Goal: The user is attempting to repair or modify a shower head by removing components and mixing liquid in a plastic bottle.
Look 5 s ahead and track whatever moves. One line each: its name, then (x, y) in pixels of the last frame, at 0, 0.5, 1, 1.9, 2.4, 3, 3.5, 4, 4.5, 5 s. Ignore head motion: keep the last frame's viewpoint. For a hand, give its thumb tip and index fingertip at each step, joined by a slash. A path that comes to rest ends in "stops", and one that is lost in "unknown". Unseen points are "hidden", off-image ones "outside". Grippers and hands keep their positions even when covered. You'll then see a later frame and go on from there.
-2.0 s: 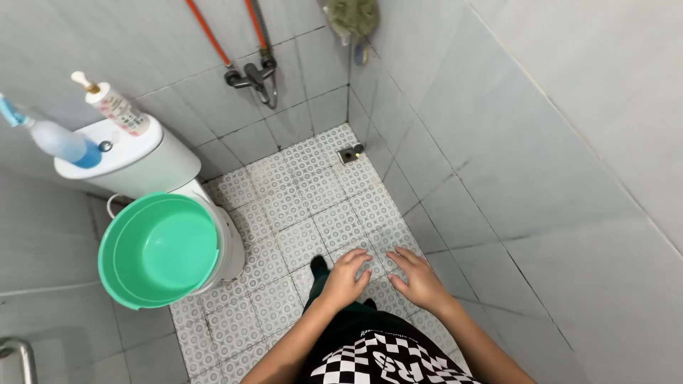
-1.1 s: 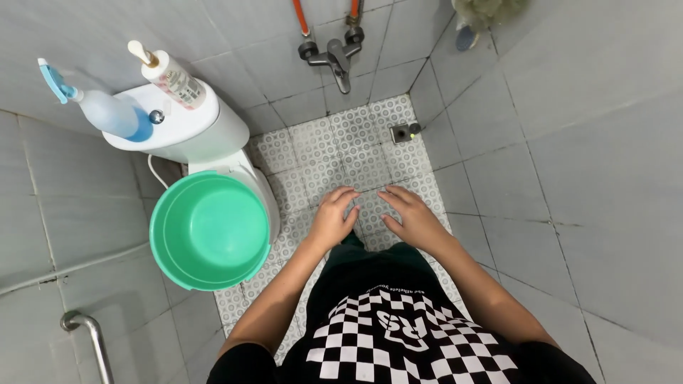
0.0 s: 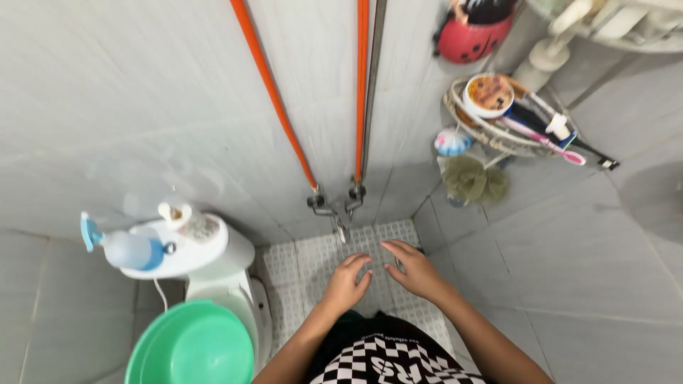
left hand: (369, 273)/(371, 259) (357, 218)/(357, 203) (347, 221)/(346, 206) (351, 182)/(349, 163) (350, 122)/(349, 99) (337, 56)/(334, 30) (340, 41)/(336, 12) outside outside outside
right hand: (386, 267)/(382, 243) (367, 211)/(369, 181) (367, 208)/(376, 177) (361, 161)/(372, 125) (357, 102)/(372, 55) (364, 14)/outside outside outside outside unknown

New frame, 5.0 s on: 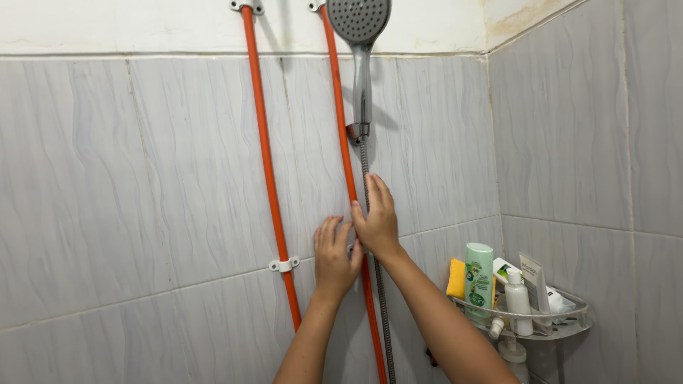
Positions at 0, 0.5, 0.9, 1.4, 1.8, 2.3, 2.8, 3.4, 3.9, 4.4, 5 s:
chrome handheld shower head: (361, 48) (361, 48) (357, 48) (358, 43) (357, 11) (360, 262) outside outside outside outside outside
flexible metal shower hose: (381, 288) (381, 288) (384, 255) (381, 249) (417, 212) outside outside outside outside outside outside
left hand: (358, 242)/(350, 224) (353, 221)/(346, 208) (353, 222)/(348, 208) (358, 226)/(352, 210) (359, 224)/(351, 208) (371, 304)/(379, 295) outside outside outside outside outside
right hand: (356, 202)/(370, 174) (352, 132)/(374, 114) (351, 120)/(374, 103) (355, 113)/(373, 98) (355, 97)/(377, 77) (385, 341)/(389, 311) outside outside outside outside outside

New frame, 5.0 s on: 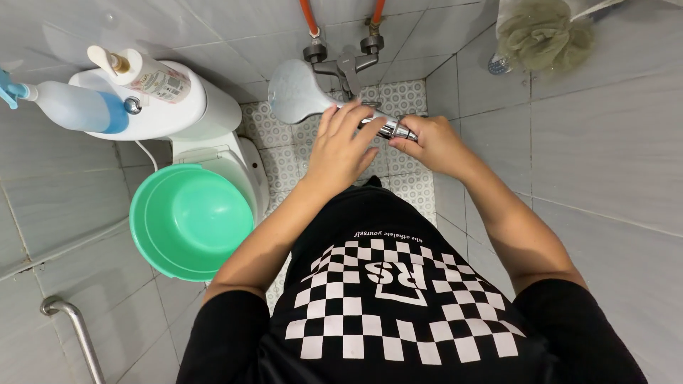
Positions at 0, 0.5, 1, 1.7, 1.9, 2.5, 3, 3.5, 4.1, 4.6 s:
chrome handheld shower head: (320, 103) (314, 143) (347, 162) (303, 153) (340, 157) (345, 106) (309, 87) (307, 85) (331, 84) (322, 104)
flexible metal shower hose: (407, 133) (390, 144) (381, 115) (384, 148) (378, 146) (372, 106) (388, 161) (388, 161) (380, 158) hidden
left hand: (378, 148)/(380, 121) (370, 142)/(372, 134) (369, 167)/(371, 161) (361, 156)/(368, 152) (364, 169)/(361, 162) (355, 146)/(355, 141) (344, 98)/(354, 110) (342, 92)/(349, 107) (372, 112)/(367, 114) (355, 97)/(355, 109)
right hand: (390, 144)/(402, 136) (388, 153)/(395, 147) (391, 143)/(395, 144) (388, 150)/(390, 148) (384, 140)/(390, 143) (392, 144)/(399, 145) (382, 139)/(366, 157) (384, 144)/(375, 162) (366, 164)/(374, 171) (368, 146)/(375, 145)

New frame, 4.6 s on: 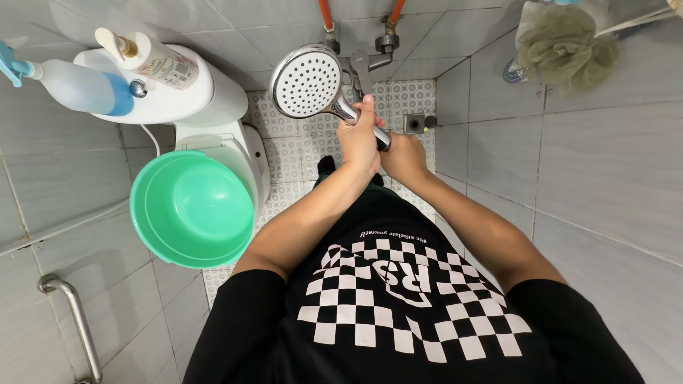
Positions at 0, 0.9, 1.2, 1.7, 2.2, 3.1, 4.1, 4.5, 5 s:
chrome handheld shower head: (332, 100) (328, 91) (321, 93) (320, 104) (318, 108) (328, 112) (315, 120) (313, 108) (321, 98)
flexible metal shower hose: hidden hidden hidden hidden (394, 139) (401, 150) (401, 154) (395, 157) (407, 152)
left hand: (367, 97)/(366, 109) (351, 100)/(349, 103) (366, 94)/(363, 109) (367, 131)/(365, 111) (367, 131)/(366, 112) (363, 129)/(366, 115) (359, 125)/(359, 128) (361, 123)/(365, 126) (369, 137)/(370, 120)
right hand: (376, 147)/(382, 146) (369, 150)/(379, 152) (372, 148)/(379, 148) (382, 149)/(389, 150) (387, 146)/(394, 145) (388, 156)/(401, 152) (382, 160)/(392, 136) (378, 160)/(389, 137) (391, 155)/(394, 143)

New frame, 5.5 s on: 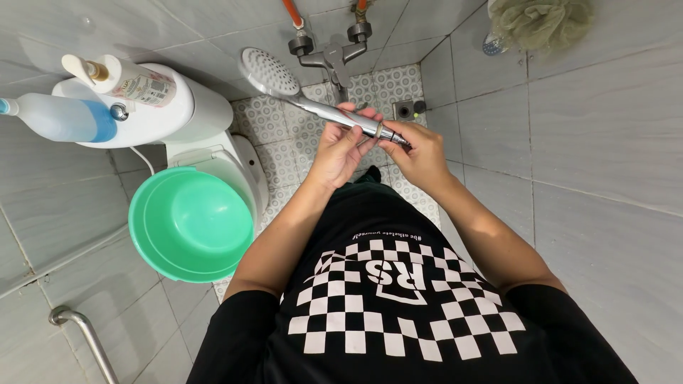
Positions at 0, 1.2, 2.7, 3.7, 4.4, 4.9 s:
chrome handheld shower head: (301, 100) (298, 107) (309, 105) (323, 106) (334, 111) (333, 112)
flexible metal shower hose: (394, 138) (384, 135) (392, 134) (386, 125) (378, 128) (373, 146)
left hand: (355, 129)/(353, 105) (352, 116)/(350, 110) (353, 110)/(360, 112) (329, 98)/(340, 109) (324, 106)/(337, 119) (326, 114)/(341, 125)
right hand: (379, 142)/(384, 121) (375, 142)/(378, 120) (381, 142)/(386, 119) (393, 141)/(398, 121) (387, 147)/(395, 129) (370, 158)/(376, 142)

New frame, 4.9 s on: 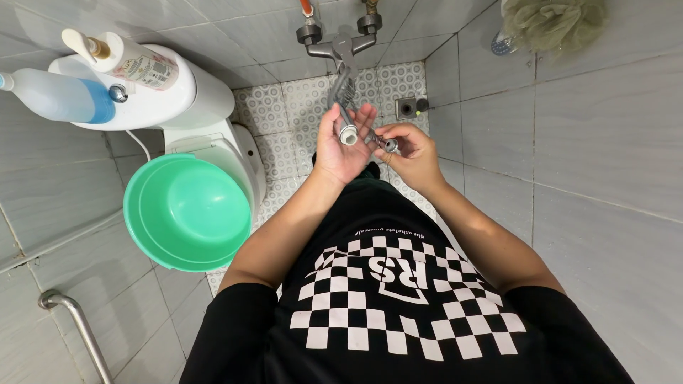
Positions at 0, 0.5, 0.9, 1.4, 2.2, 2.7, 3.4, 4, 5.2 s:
chrome handheld shower head: (341, 105) (328, 100) (341, 108) (329, 122) (298, 109) (303, 126) (330, 158) (361, 203) (307, 171)
flexible metal shower hose: (381, 142) (377, 139) (379, 145) (380, 119) (356, 37) (329, 90) (375, 138) (376, 154) (322, 107)
left hand: (334, 106)/(349, 118) (323, 106)/(338, 115) (335, 115)/(349, 125) (325, 118)/(335, 130) (294, 107)/(306, 118) (301, 118)/(312, 129) (330, 157)/(337, 168) (361, 200)/(370, 206) (307, 169)/(322, 176)
right hand: (377, 154)/(384, 137) (385, 153)/(394, 138) (374, 156)/(378, 135) (382, 126)/(384, 114) (349, 39)/(355, 26) (368, 78)/(373, 70) (393, 161)/(393, 159) (404, 199)/(405, 193) (333, 72)/(336, 64)

